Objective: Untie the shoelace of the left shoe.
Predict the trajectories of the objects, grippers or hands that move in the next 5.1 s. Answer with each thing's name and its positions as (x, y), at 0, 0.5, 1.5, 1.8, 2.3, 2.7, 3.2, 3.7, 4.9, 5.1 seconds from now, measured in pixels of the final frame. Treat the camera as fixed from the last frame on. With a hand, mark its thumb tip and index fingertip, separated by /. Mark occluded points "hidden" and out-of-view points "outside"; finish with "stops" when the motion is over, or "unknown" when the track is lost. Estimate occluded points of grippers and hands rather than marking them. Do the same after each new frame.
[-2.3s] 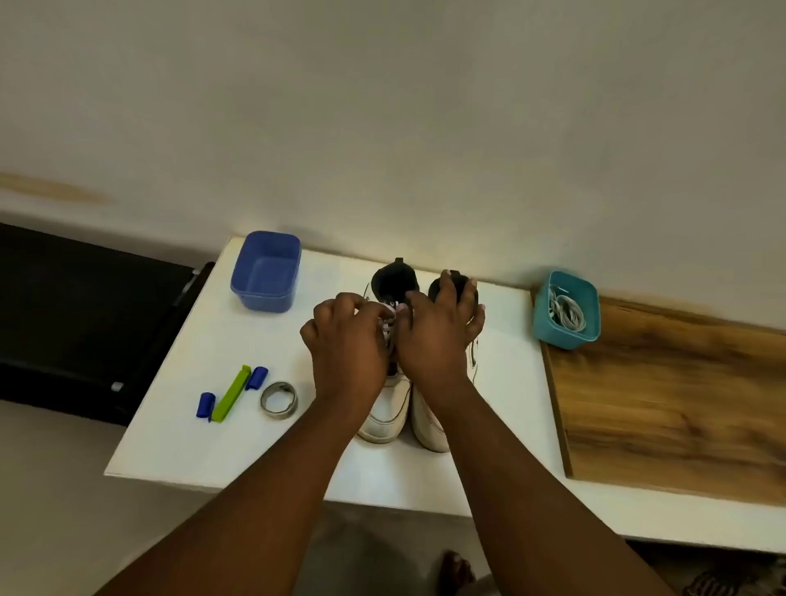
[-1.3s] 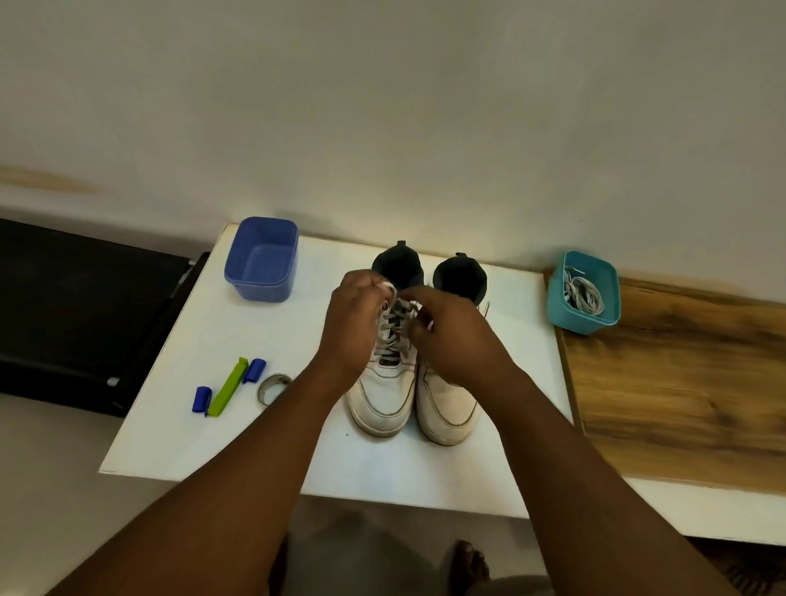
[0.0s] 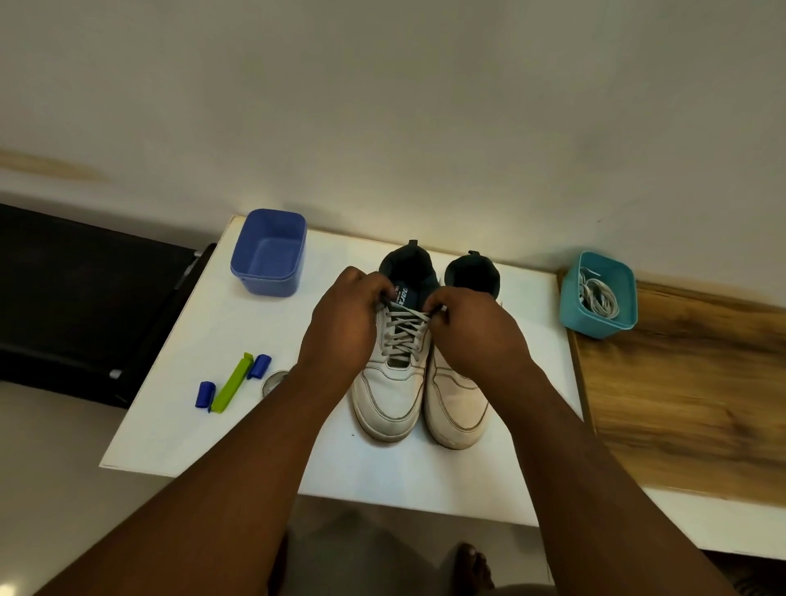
white shoelace: (404, 326) (397, 324) (416, 326) (421, 325) (410, 319) (401, 325) (403, 329) (398, 335) (409, 332) (404, 329)
left hand: (381, 305)/(390, 291) (377, 308)/(389, 292) (401, 304)/(401, 295) (404, 306)/(400, 300) (404, 307)/(402, 285) (347, 274)/(345, 272) (376, 279)/(372, 275) (368, 306)/(385, 267) (400, 314)/(399, 304) (371, 288)/(367, 281)
right hand: (438, 309)/(424, 305) (417, 296)/(413, 307) (460, 273)/(467, 321) (449, 272)/(453, 307) (437, 306)/(418, 292) (445, 305)/(423, 289) (443, 307)/(423, 287) (421, 318)/(409, 301) (447, 313)/(422, 298) (451, 315)/(422, 300)

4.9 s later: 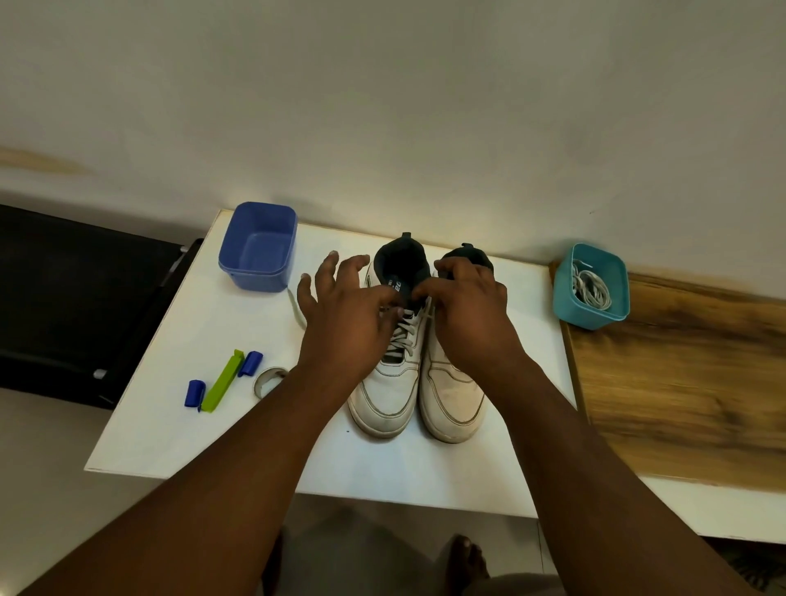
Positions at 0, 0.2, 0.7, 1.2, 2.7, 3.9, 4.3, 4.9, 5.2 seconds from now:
white shoelace: (403, 326) (398, 323) (400, 324) (400, 325) (398, 329) (412, 326) (399, 334) (384, 335) (396, 327)
left hand: (394, 307)/(393, 297) (364, 282)/(360, 274) (368, 282)/(360, 274) (389, 294)/(386, 287) (364, 297)/(384, 280) (392, 318)/(396, 309) (386, 296)/(387, 288) (356, 303)/(386, 279) (357, 310)/(381, 286)
right hand: (442, 306)/(416, 291) (445, 308)/(416, 293) (436, 308)/(413, 298) (438, 306)/(415, 298) (464, 282)/(468, 283) (507, 290)/(524, 296) (431, 311)/(409, 293) (392, 316)/(388, 309) (448, 299)/(451, 292)

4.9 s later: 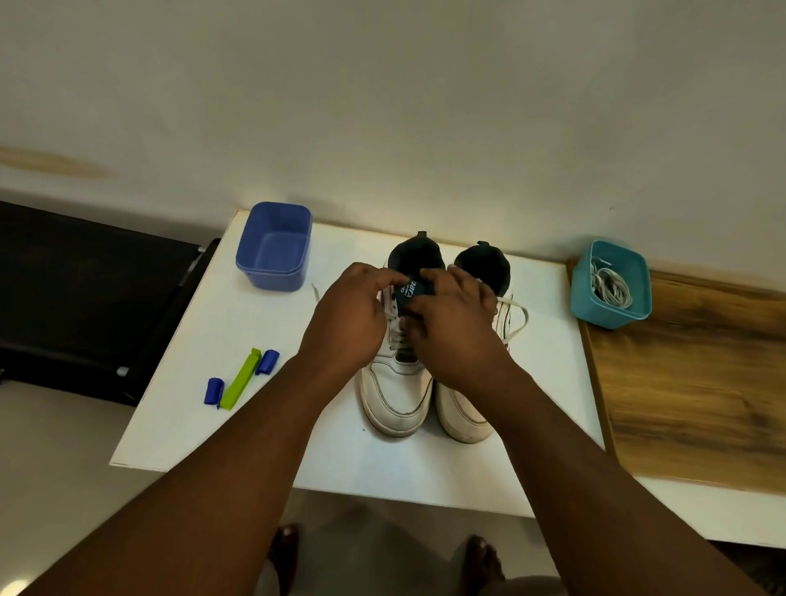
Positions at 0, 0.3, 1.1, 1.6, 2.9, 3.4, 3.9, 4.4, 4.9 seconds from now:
white shoelace: (399, 334) (412, 326) (411, 324) (403, 332) (427, 325) (424, 326) (412, 328) (409, 336) (428, 331)
left hand: (372, 302)/(401, 278) (372, 309)/(396, 285) (374, 302)/(398, 285) (372, 297)/(397, 280) (420, 323)/(416, 304) (408, 313)/(406, 290) (363, 283)/(353, 251) (335, 266)/(333, 271) (422, 321)/(416, 313)
right hand: (408, 315)/(403, 308) (464, 298)/(467, 291) (483, 271)/(474, 294) (420, 314)/(411, 306) (453, 307)/(430, 296) (454, 306)/(431, 295) (455, 306)/(431, 293) (443, 304)/(428, 289) (454, 318)/(426, 292)

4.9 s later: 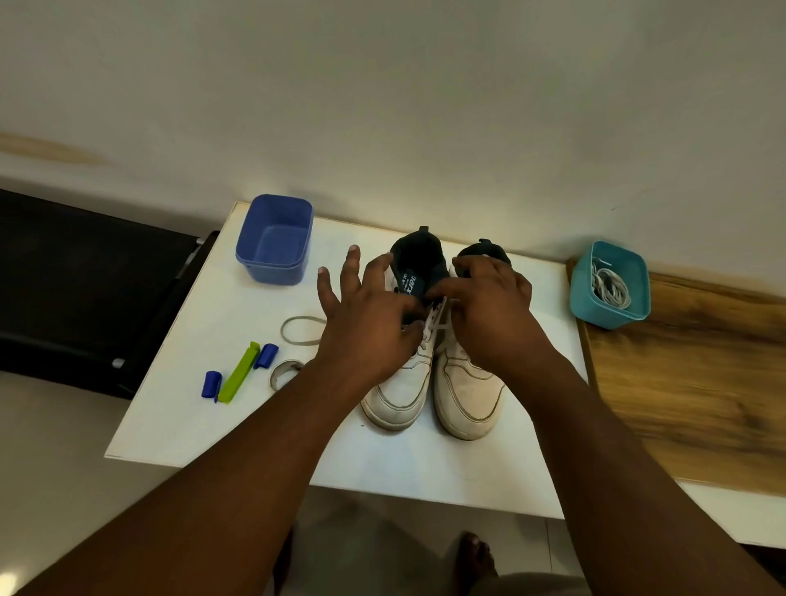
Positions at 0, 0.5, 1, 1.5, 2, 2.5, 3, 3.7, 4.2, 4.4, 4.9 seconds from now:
white shoelace: (429, 328) (431, 329) (434, 332) (424, 333) (423, 332) (403, 335) (410, 337) (405, 328) (391, 336) (414, 323) (403, 332)
left hand: (423, 317)/(417, 309) (419, 319)/(413, 316) (429, 321)/(415, 314) (411, 310)/(408, 299) (415, 314)/(411, 302) (342, 269)/(336, 247) (386, 307)/(403, 278) (390, 281)/(387, 275) stops
right hand: (455, 315)/(428, 289) (458, 310)/(431, 304) (454, 312)/(431, 303) (459, 303)/(431, 300) (454, 302)/(430, 300) (417, 309)/(416, 301) (428, 310)/(426, 316) (438, 307)/(435, 306) (413, 321)/(403, 316) (487, 294)/(493, 294) (424, 315)/(422, 303)

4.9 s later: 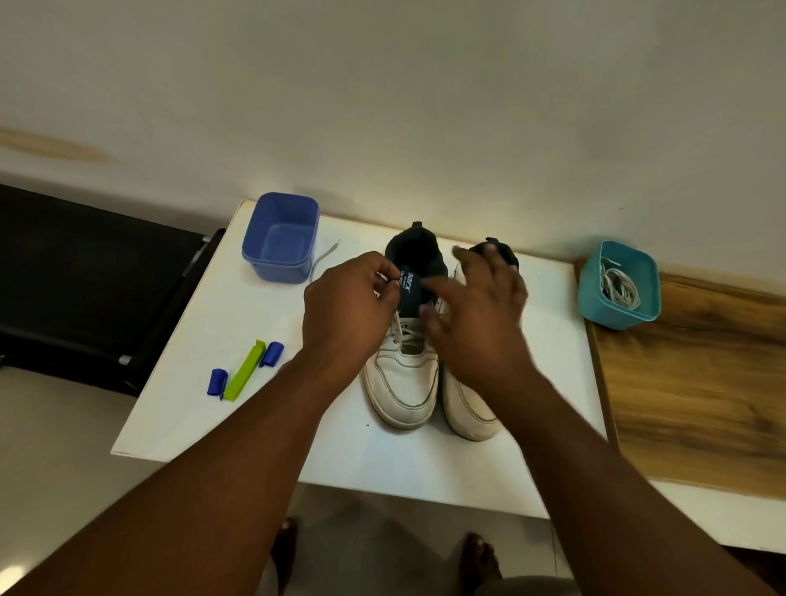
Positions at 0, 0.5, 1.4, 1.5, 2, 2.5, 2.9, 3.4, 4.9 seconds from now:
white shoelace: (409, 332) (429, 334) (414, 332) (409, 330) (412, 323) (437, 309) (431, 302) (454, 303) (436, 297)
left hand: (394, 278)/(391, 269) (405, 295)/(409, 287) (394, 295)/(391, 267) (398, 294)/(395, 265) (397, 291)/(394, 261) (433, 289)/(439, 271) (419, 310)/(420, 294) (454, 293)/(453, 248) (421, 308)/(420, 302)
right hand: (431, 314)/(429, 303) (505, 322)/(512, 318) (452, 313)/(434, 305) (433, 315)/(422, 305) (433, 312)/(425, 307) (423, 319)/(422, 298) (446, 289)/(439, 310) (424, 307)/(419, 300) (441, 268)/(433, 250)

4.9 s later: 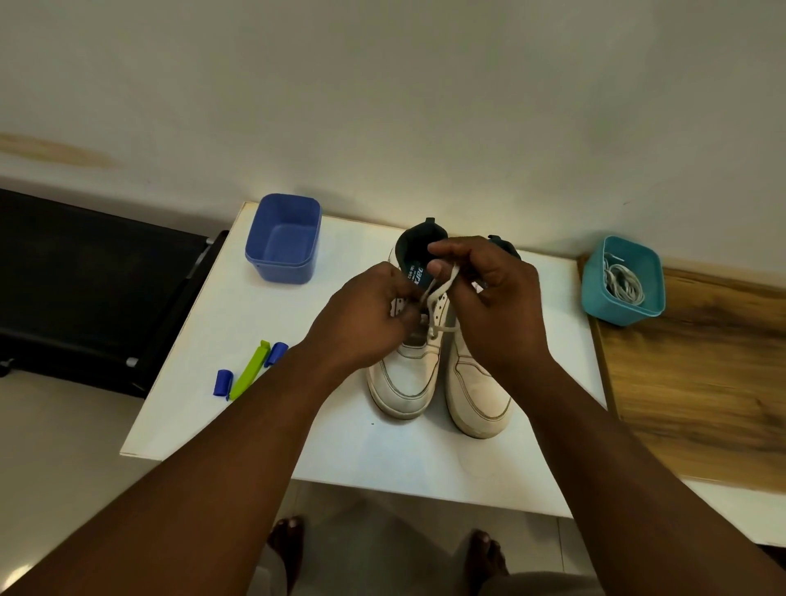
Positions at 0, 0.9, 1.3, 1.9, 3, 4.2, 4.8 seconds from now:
white shoelace: (440, 295) (451, 285) (448, 343) (432, 330) (430, 328) (395, 341) (417, 328)
left hand: (424, 306)/(424, 301) (420, 309)/(421, 290) (413, 306)/(409, 298) (394, 274)/(390, 267) (402, 286)/(397, 280) (377, 269)/(372, 260) (395, 280)/(384, 294)
right hand: (444, 266)/(436, 248) (459, 273)/(449, 269) (476, 331)/(451, 344) (448, 310)/(429, 296) (450, 316)/(431, 295) (401, 325)/(401, 328) (436, 317)/(442, 319)

